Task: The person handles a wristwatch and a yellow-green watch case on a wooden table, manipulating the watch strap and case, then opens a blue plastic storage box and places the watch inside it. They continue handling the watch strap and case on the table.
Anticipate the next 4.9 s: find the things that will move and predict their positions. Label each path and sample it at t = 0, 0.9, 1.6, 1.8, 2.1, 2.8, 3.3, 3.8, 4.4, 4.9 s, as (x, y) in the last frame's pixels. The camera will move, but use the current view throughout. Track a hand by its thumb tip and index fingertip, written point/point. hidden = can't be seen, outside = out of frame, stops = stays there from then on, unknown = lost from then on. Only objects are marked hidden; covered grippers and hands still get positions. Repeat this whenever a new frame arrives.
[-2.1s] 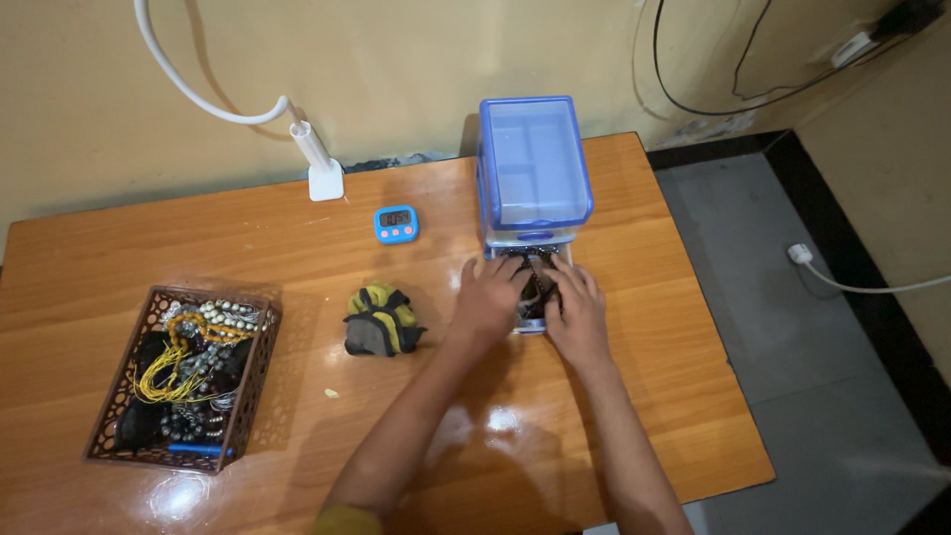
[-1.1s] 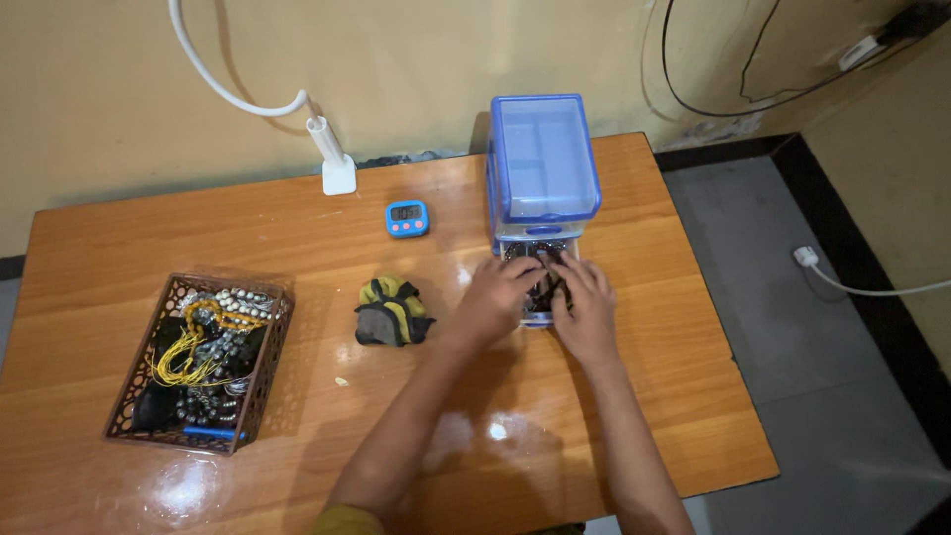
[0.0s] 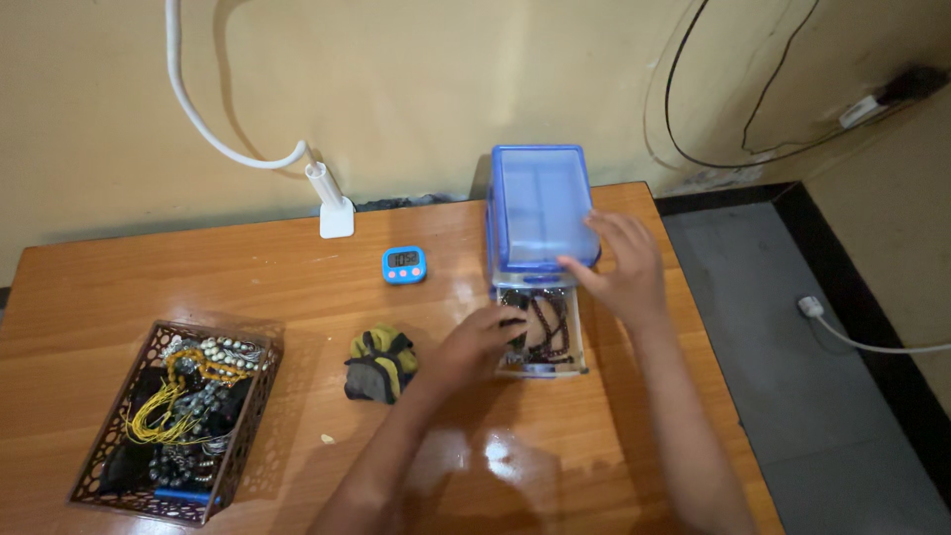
small black bottle: (514, 322) (498, 261) (518, 258) (517, 272) (510, 280) (484, 282) (476, 270) (475, 265) (501, 303) (513, 319)
translucent lid of the blue storage box: (544, 205) (553, 189) (557, 187) (550, 231) (550, 235) (543, 262) (540, 263) (533, 182) (525, 166) (525, 166)
left hand: (511, 353)/(533, 327) (500, 296)/(508, 265) (510, 290)/(529, 263) (514, 299)/(529, 273) (505, 308)/(518, 277) (484, 315)/(489, 285) (477, 300)/(479, 268) (483, 293)/(483, 264) (507, 332)/(523, 313) (513, 354)/(529, 313)
right hand: (557, 264)/(585, 219) (598, 227)/(601, 178) (599, 192)/(585, 187) (556, 248)/(562, 209) (567, 255)/(582, 196) (585, 305)/(581, 233) (569, 255)/(569, 221) (577, 200)/(562, 201) (534, 249)/(572, 197) (535, 269)/(568, 215)

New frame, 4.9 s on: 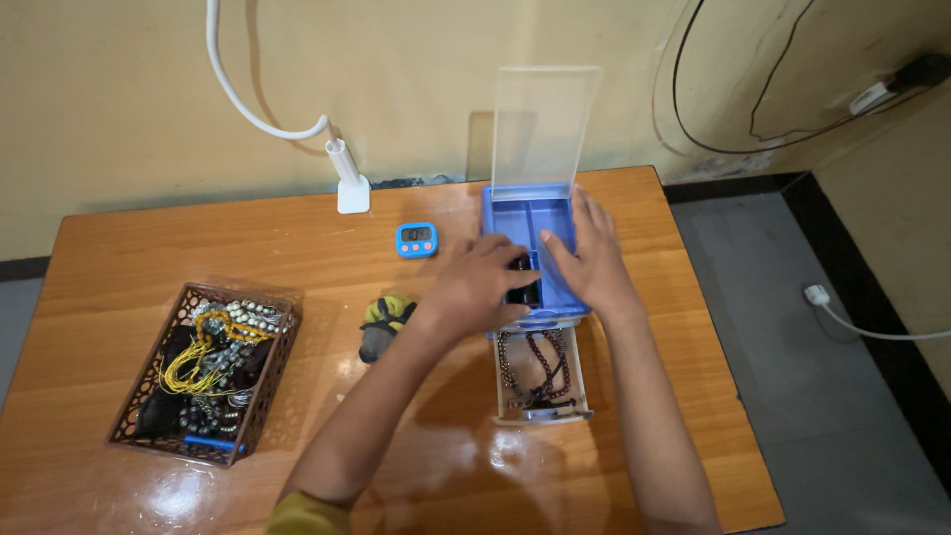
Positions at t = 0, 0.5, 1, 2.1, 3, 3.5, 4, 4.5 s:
translucent lid of the blue storage box: (542, 129) (542, 129) (542, 129) (542, 129) (551, 152) (536, 250) stops
yellow-green and grey fabric case: (386, 327) (386, 327) (386, 327) (408, 322) (454, 225) (455, 257) (469, 277) (433, 296)
left hand: (521, 315)/(538, 277) (518, 311)/(526, 271) (517, 316)/(516, 257) (417, 342)/(410, 307) (455, 236)/(444, 197) (457, 271)/(447, 232) (471, 295)/(465, 255) (437, 314)/(424, 276)
right hand: (546, 236)/(581, 185) (549, 255)/(572, 206) (554, 266)/(564, 227) (483, 314)/(478, 284) (664, 200)/(598, 157) (569, 289)/(585, 240) (553, 300)/(568, 257) (489, 332)/(505, 285)

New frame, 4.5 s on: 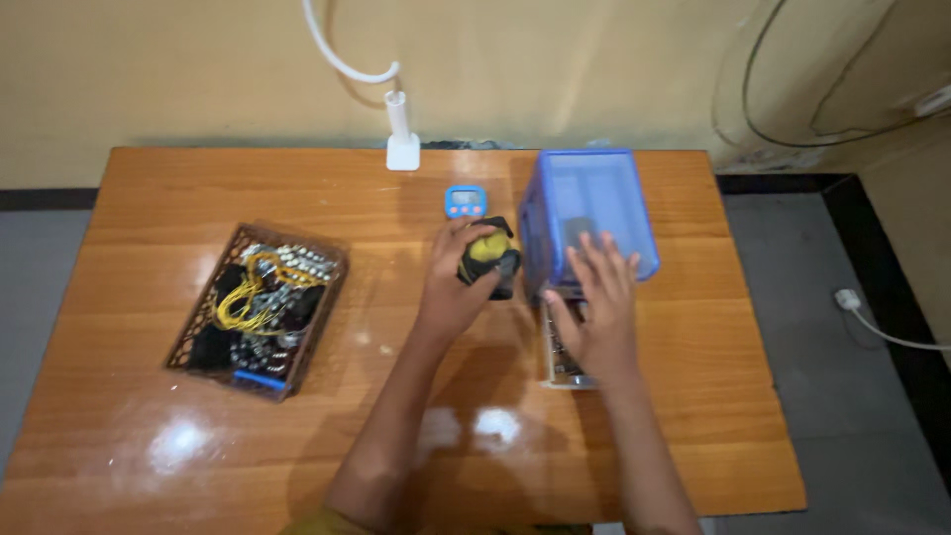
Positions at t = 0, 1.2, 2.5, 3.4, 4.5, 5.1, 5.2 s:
translucent lid of the blue storage box: (597, 213) (597, 213) (597, 213) (619, 103) (630, 88) stops
yellow-green and grey fabric case: (489, 256) (541, 273) (545, 272) (546, 246) (386, 275) (161, 304) (164, 305)
left hand: (494, 272)/(487, 233) (538, 282)/(550, 239) (542, 282)/(553, 235) (540, 260)/(560, 206) (398, 271)/(387, 232) (183, 303)/(149, 274) (185, 305)/(152, 277)
right hand: (547, 294)/(570, 248) (604, 294)/(642, 232) (600, 288)/(650, 231) (622, 191)/(647, 142) (413, 285)/(431, 230) (287, 282)/(275, 264) (295, 288)/(280, 265)

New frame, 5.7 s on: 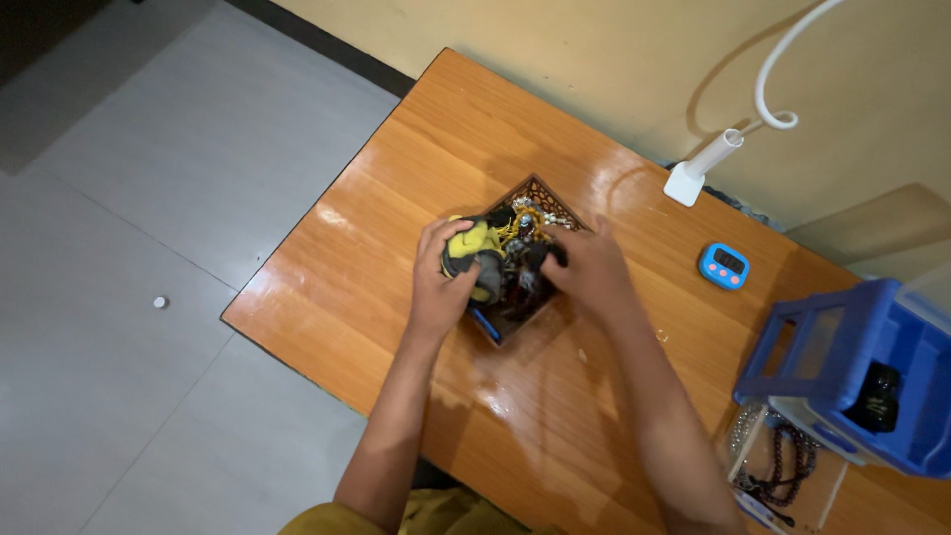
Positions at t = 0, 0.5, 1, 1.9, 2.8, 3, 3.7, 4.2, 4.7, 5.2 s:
yellow-green and grey fabric case: (473, 257) (470, 254) (536, 292) (601, 400) (571, 402) (581, 393) (644, 344) (662, 345) (675, 353) (687, 367)
black wristwatch: (547, 256) (563, 231) (588, 226) (659, 376) (632, 379) (636, 367) (651, 363) (654, 363) (658, 365) (650, 363)
left hand: (475, 264)/(468, 226) (471, 259)/(464, 227) (530, 301)/(552, 254) (633, 410)/(629, 379) (599, 405)/(585, 371) (610, 395)/(604, 353) (645, 355)/(652, 316) (656, 360)/(662, 317) (670, 370)/(679, 332) (674, 378)/(687, 341)
right hand: (547, 263)/(542, 231) (572, 235)/(572, 216) (610, 231)/(642, 186) (669, 382)/(663, 362) (648, 390)/(667, 345) (650, 389)/(672, 347) (661, 386)/(674, 354) stops

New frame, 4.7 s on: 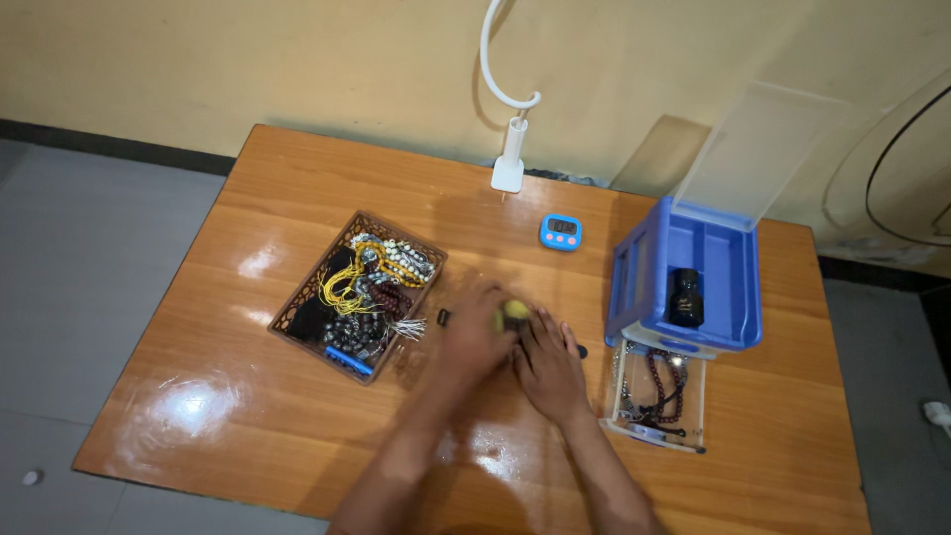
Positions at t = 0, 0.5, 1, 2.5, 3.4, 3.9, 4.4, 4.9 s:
yellow-green and grey fabric case: (511, 318) (522, 326) (514, 323) (493, 309) (493, 301) (519, 320) stops
left hand: (513, 334)/(507, 298) (515, 339)/(514, 303) (508, 338)/(504, 297) (491, 323)/(487, 296) (496, 320)/(504, 300) (526, 317)/(529, 309) (523, 343)/(520, 304) (517, 339)/(535, 324)
right hand: (519, 353)/(521, 324) (518, 355)/(520, 323) (516, 354)/(519, 327) (516, 351)/(521, 318) (514, 356)/(517, 321) (517, 352)/(521, 324) (515, 359)/(520, 323) (517, 361)/(522, 345)

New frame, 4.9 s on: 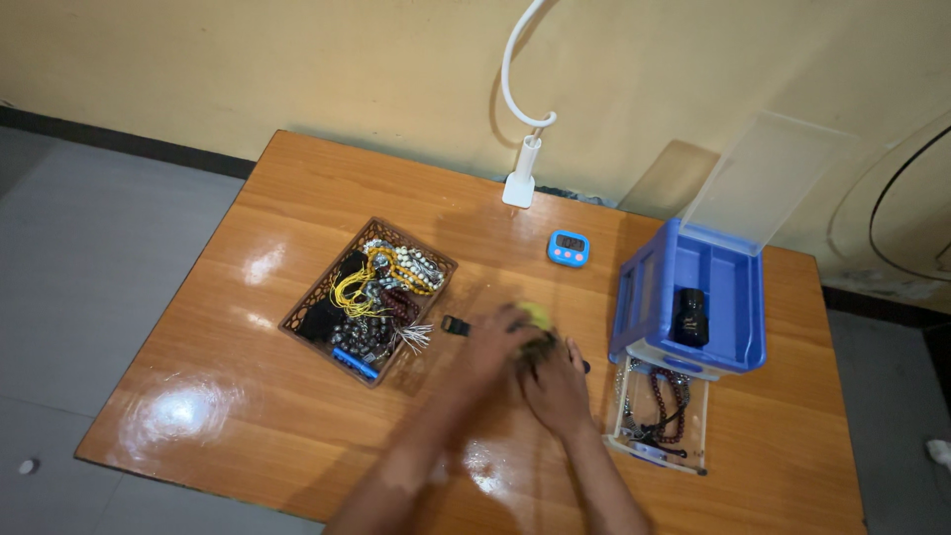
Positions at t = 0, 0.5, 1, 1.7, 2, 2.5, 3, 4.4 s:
yellow-green and grey fabric case: (532, 330) (488, 306) (515, 319) (507, 317) (535, 335) (534, 335) (521, 329) (527, 327)
left hand: (526, 350)/(545, 336) (500, 343)/(511, 323) (533, 354)/(526, 338) (517, 344)/(516, 312) (535, 363)/(543, 335) (536, 369)/(540, 317) (516, 351)/(521, 312) (512, 340)/(522, 318)
right hand: (525, 372)/(531, 358) (522, 362)/(530, 330) (523, 365)/(530, 336) (525, 365)/(530, 335) (526, 366)/(529, 338) (527, 372)/(528, 349) (526, 364)/(530, 337) (525, 364)/(531, 336)

